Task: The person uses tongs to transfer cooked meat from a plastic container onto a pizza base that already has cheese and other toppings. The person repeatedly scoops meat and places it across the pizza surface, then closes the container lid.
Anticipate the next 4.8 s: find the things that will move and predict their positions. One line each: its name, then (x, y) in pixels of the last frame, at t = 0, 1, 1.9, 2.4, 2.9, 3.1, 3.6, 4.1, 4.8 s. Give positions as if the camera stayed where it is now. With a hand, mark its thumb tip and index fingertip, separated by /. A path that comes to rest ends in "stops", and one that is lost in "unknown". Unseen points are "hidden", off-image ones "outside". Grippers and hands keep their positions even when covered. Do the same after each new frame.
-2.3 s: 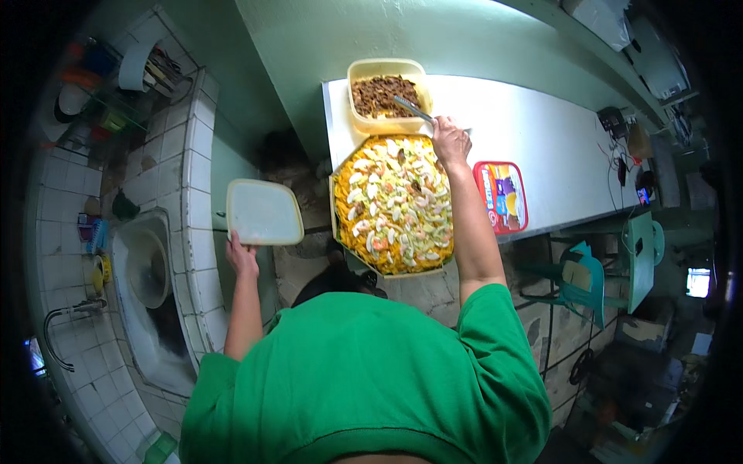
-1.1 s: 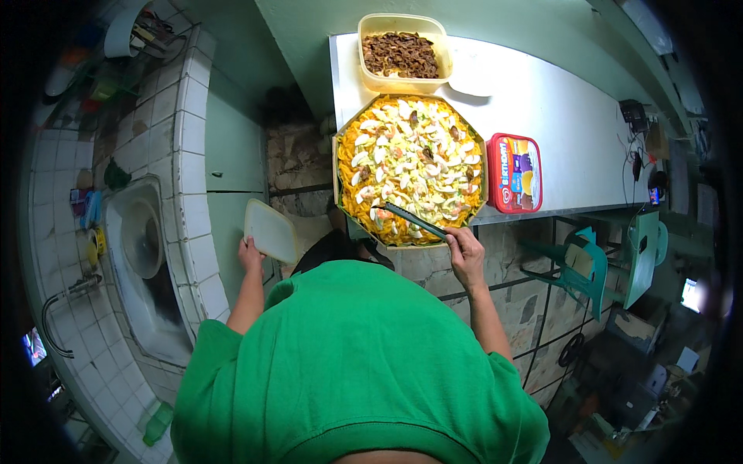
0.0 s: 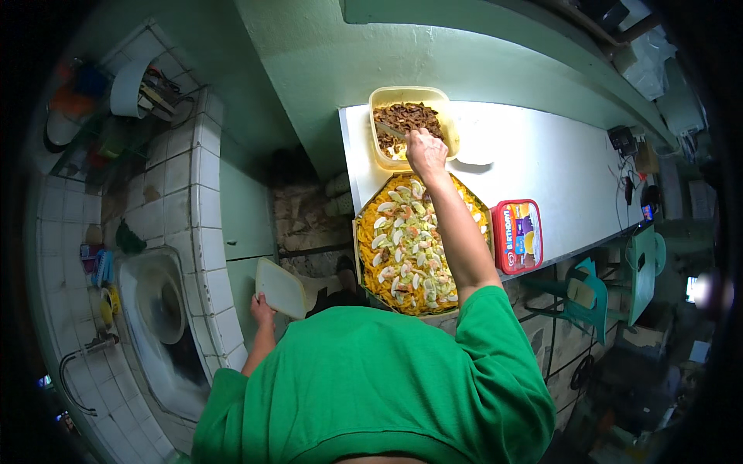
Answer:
metal tongs: (395, 133) (465, 306) (468, 174) (393, 125) (447, 138) (489, 210) (476, 298) (490, 232) (438, 124)
left hand: (260, 291)/(260, 290) (267, 293)/(265, 292) (268, 289)/(268, 290) (258, 295)/(259, 294) (263, 283)/(262, 281) (263, 282)/(261, 280) (271, 278)/(271, 278) (267, 277)/(268, 278) (261, 294)/(261, 293)
right hand: (408, 135)/(415, 140) (487, 325)/(486, 321) (489, 202)/(488, 196) (408, 130)/(415, 131) (474, 158)/(471, 154) (514, 238)/(509, 240) (492, 323)/(491, 317) (509, 261)/(506, 254) (452, 138)/(454, 135)

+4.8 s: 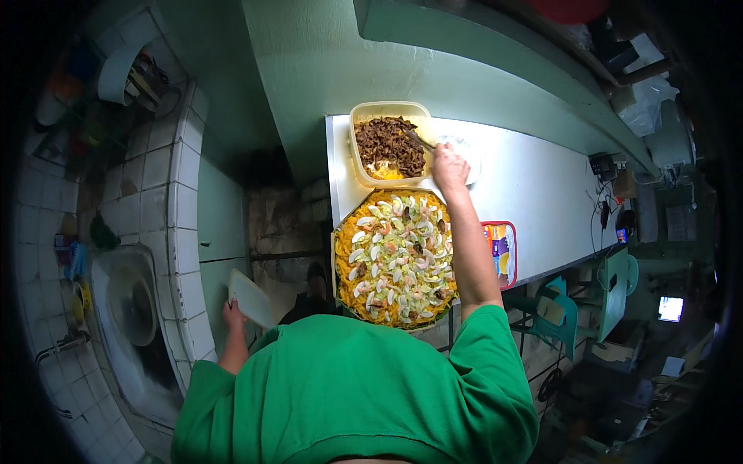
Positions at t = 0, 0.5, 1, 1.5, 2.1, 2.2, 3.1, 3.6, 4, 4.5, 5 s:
metal tongs: (424, 142) (416, 150) (402, 151) (427, 150) (409, 164) (388, 161) (433, 161) (445, 157) (443, 226) (446, 217) (356, 172)
translucent plastic container lid: (251, 299) (258, 282) (255, 290) (257, 291) (239, 247) (240, 221) (325, 153) (243, 239) (247, 297) (246, 285) (247, 243)
left hand: (232, 298)/(232, 297) (238, 284)/(237, 282) (236, 289)/(234, 288) (235, 289)/(235, 288) (218, 264)/(216, 262) (216, 245)/(216, 236) (300, 167)/(304, 154) (222, 250)/(220, 242) (229, 293)/(225, 291) (224, 288)/(222, 284) (219, 258)/(220, 256)
right hand: (436, 156)/(438, 153) (431, 160)/(431, 163) (418, 155)/(423, 160) (447, 166)/(450, 164) (428, 179)/(430, 177) (408, 173)/(415, 176) (445, 171)/(449, 175) (459, 178)/(460, 182) (469, 244)/(467, 243) (469, 240)/(463, 236) (374, 198)/(370, 190)

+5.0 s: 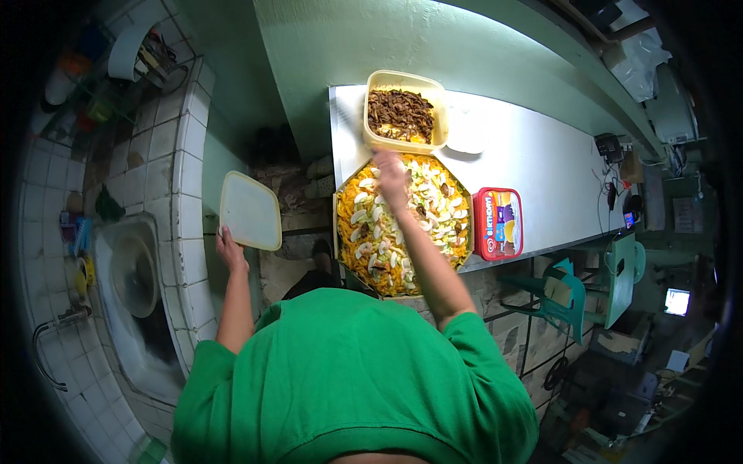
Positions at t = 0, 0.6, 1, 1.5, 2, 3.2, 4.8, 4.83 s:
metal tongs: (358, 135) (440, 123) (445, 137) (415, 237) (455, 141) (440, 187) (449, 175) (451, 162)
translucent plastic container lid: (251, 211) (251, 261) (249, 268) (250, 273) (256, 267) stops
left hand: (222, 226)/(223, 225) (230, 262)/(230, 260) (228, 270)/(228, 269) (231, 272)/(230, 271) (236, 267)/(234, 265) (232, 271)/(230, 270) (234, 265)/(233, 264) (234, 265)/(232, 264)
right hand: (376, 159)/(372, 152) (453, 131)/(459, 132) (471, 154)/(467, 154) (436, 258)/(438, 250) (472, 160)/(476, 159) (471, 209)/(470, 205) (471, 214)/(471, 206) (466, 201)/(466, 193)

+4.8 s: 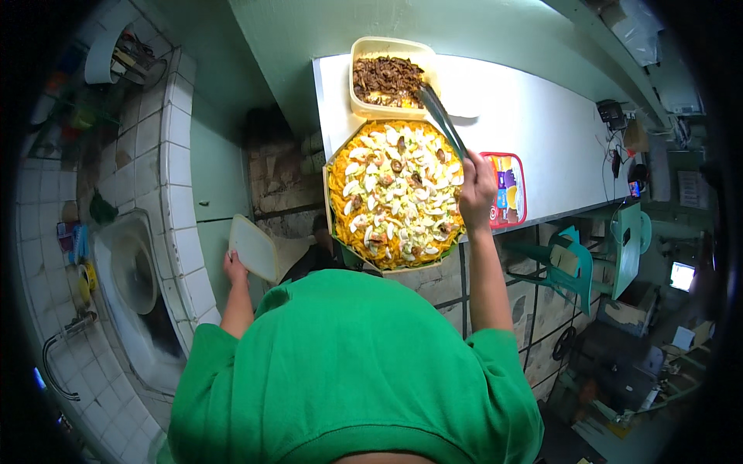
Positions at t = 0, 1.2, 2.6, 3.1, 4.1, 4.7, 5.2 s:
metal tongs: (445, 122) (425, 86) (428, 95) (449, 181) (412, 67) (426, 66) (460, 92)
translucent plastic container lid: (253, 247) (254, 238) (249, 242) (255, 240) (245, 260) (248, 237) (247, 247)
left hand: (232, 247)/(231, 246) (232, 239)/(233, 238) (227, 244)/(228, 244) (234, 242)/(233, 241) (226, 261)/(224, 263) (226, 245)/(226, 244) (225, 251)/(225, 250)
right hand: (463, 162)/(463, 154) (453, 106)/(453, 106) (458, 111)/(458, 111) (473, 200)/(474, 195) (431, 75)/(436, 78) (444, 70)/(447, 73) (490, 111)/(486, 116)

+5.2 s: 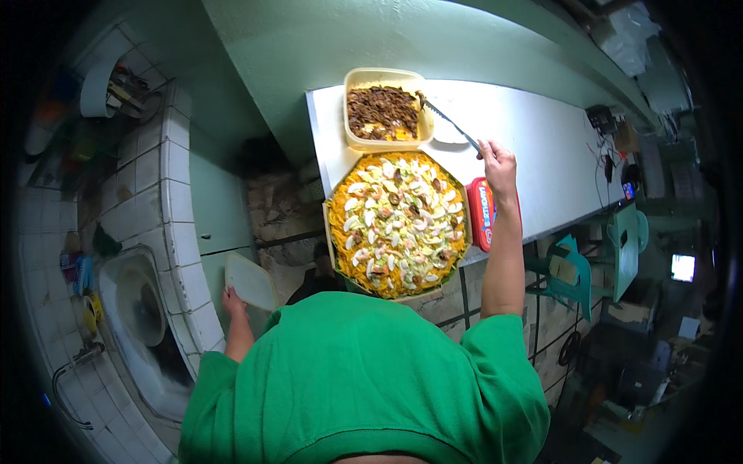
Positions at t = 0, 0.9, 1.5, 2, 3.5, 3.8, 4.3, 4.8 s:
metal tongs: (453, 124) (473, 229) (442, 114) (429, 105) (394, 109) (451, 155) (432, 276) (477, 206)
right hand: (483, 142)/(479, 146) (498, 243)/(495, 244) (438, 135)/(444, 141) (437, 127)/(440, 127) (418, 116)/(420, 123) (481, 176)/(476, 175) (461, 290)/(458, 288) (499, 229)/(491, 224)

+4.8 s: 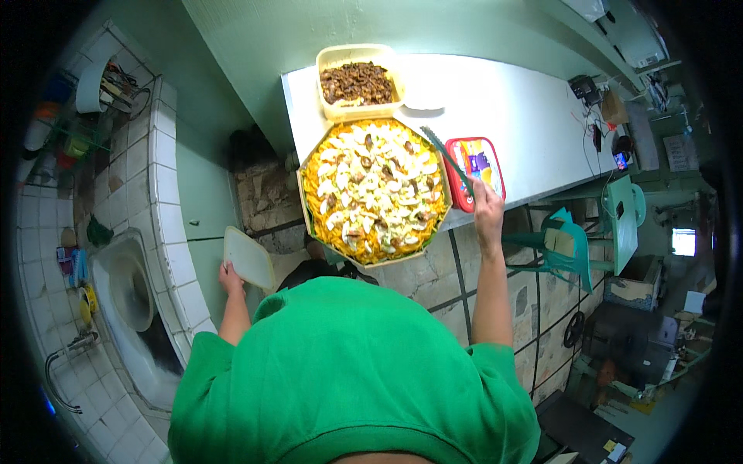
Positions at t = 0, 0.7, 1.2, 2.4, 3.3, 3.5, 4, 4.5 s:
metal tongs: (449, 160) (402, 86) (389, 83) (426, 225) (421, 106) (390, 93) (362, 91) (414, 110)
translucent plastic container lid: (250, 258) (242, 254) (241, 237) (218, 148) (238, 242) (239, 239) (235, 253) (230, 246)
left hand: (229, 261)/(228, 260) (224, 257)/(223, 256) (222, 241)/(221, 240) (185, 183)/(188, 176) (218, 239)/(219, 236) (214, 247)/(214, 249) (212, 258)/(212, 263) (207, 255)/(208, 258)
right hand: (474, 181)/(466, 178) (417, 94)/(422, 98) (405, 87)/(411, 88) (450, 243)/(450, 239) (432, 113)/(430, 111) (412, 101)/(413, 103) (384, 94)/(388, 96) (441, 130)/(439, 130)

